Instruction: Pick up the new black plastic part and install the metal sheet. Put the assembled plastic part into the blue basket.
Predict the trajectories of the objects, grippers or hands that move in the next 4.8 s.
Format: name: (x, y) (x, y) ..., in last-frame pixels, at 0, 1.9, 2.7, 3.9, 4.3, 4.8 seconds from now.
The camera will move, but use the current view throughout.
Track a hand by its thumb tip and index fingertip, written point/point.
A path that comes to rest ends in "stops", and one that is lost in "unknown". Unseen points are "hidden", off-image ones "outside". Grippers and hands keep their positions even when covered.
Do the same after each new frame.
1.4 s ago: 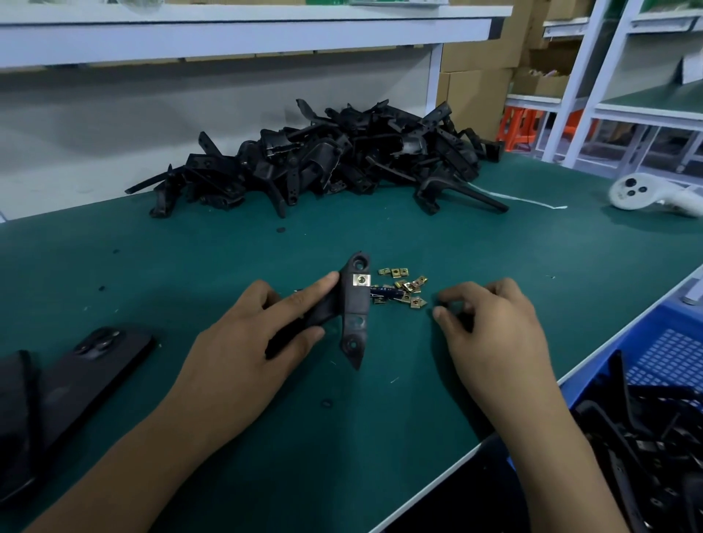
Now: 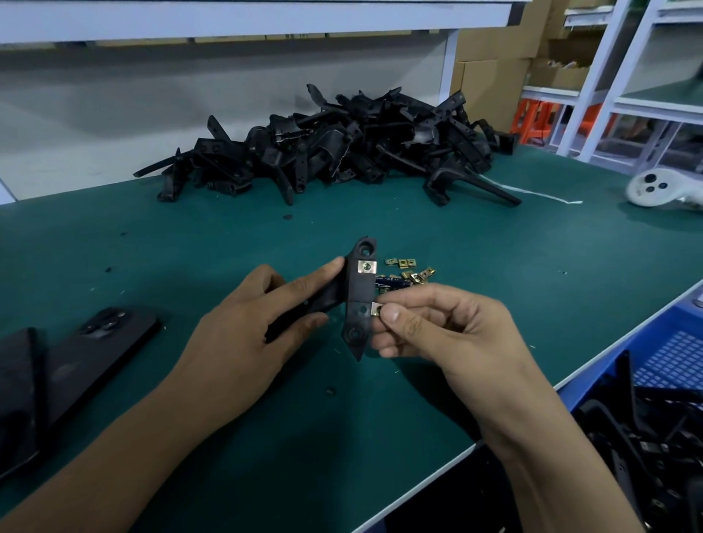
black plastic bracket: hidden hidden (308, 159) (288, 260) (312, 279) (354, 305)
small brass metal clip: hidden hidden hidden (434, 279) (431, 278) (413, 291)

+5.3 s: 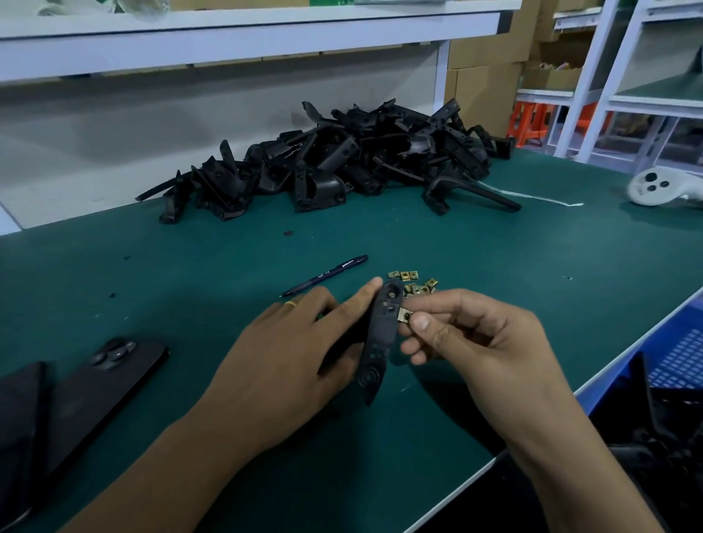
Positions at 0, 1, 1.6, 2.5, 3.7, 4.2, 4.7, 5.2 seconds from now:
black plastic bracket: (378, 339) (339, 312) (354, 318) (360, 316) (375, 313) outside hidden hidden
small brass metal clip: (404, 315) (347, 283) (362, 290) (368, 287) (384, 286) outside hidden hidden
small brass metal clip: (444, 332) (444, 332) (421, 330) (381, 327) (374, 333) (685, 292) hidden hidden
left hand: (359, 344)/(373, 272) (329, 328)/(332, 261) (335, 325)/(338, 256) (344, 337)/(351, 275) (351, 330)/(372, 280) unknown
right hand: (418, 321)/(406, 311) (461, 327)/(458, 314) (401, 343)/(401, 333) (386, 345)/(387, 323) (388, 338)/(384, 344) (688, 313)/(672, 307) (493, 324)/(489, 308) (443, 328)/(420, 282)

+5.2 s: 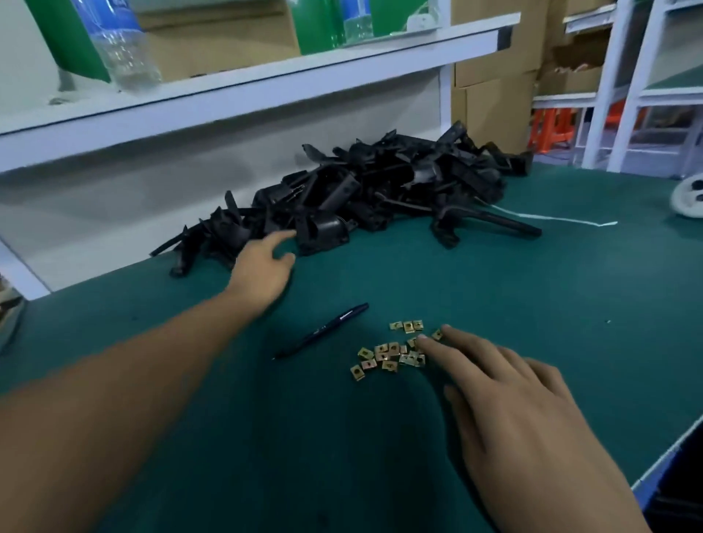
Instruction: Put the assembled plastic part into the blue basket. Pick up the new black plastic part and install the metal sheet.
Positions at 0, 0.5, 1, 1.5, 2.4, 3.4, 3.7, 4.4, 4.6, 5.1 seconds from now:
black plastic bracket: hidden (256, 206) (231, 290) (184, 368) (333, 414) (338, 440) (341, 449) (355, 458) (353, 437) (312, 385)
small brass metal clip: hidden hidden hidden hidden hidden (363, 408) (366, 421) (370, 427) (364, 399) (317, 358)
left hand: (290, 255)/(296, 233) (261, 203)/(267, 187) (219, 328)/(219, 294) (212, 375)/(214, 377) (350, 428)/(356, 359) (329, 441)/(349, 351) (342, 453)/(358, 363) (332, 459)/(377, 377) (339, 439)/(361, 356) (298, 415)/(304, 339)
right hand: (450, 398)/(419, 342) (456, 401)/(421, 369) (465, 403)/(448, 377) (464, 388)/(459, 376) (482, 360)/(475, 364) (381, 418)/(372, 394) (380, 433)/(379, 397) (380, 439)/(389, 409) (385, 395)/(392, 389) (431, 386)/(419, 373)

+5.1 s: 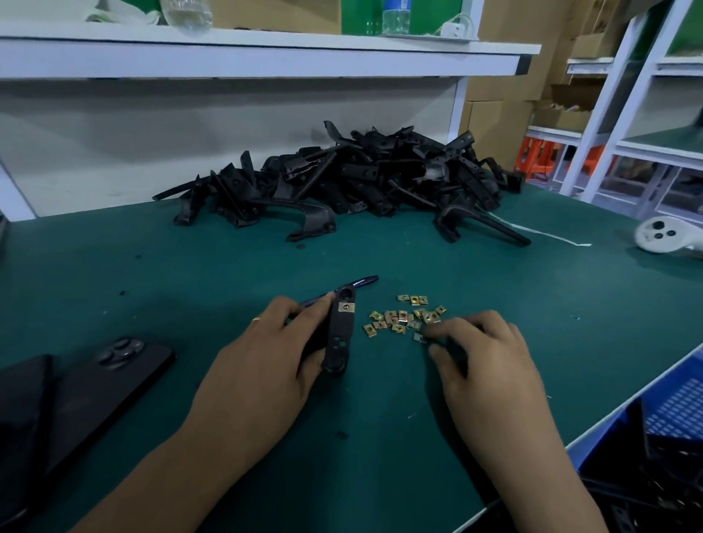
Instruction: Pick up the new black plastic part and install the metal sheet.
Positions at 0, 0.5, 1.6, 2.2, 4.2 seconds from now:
small brass metal clip: (432, 319) (432, 319) (423, 345) (355, 350) hidden
right hand: (437, 346)/(428, 334) (456, 345)/(448, 324) (437, 345)/(441, 347) (372, 355)/(363, 348) unknown

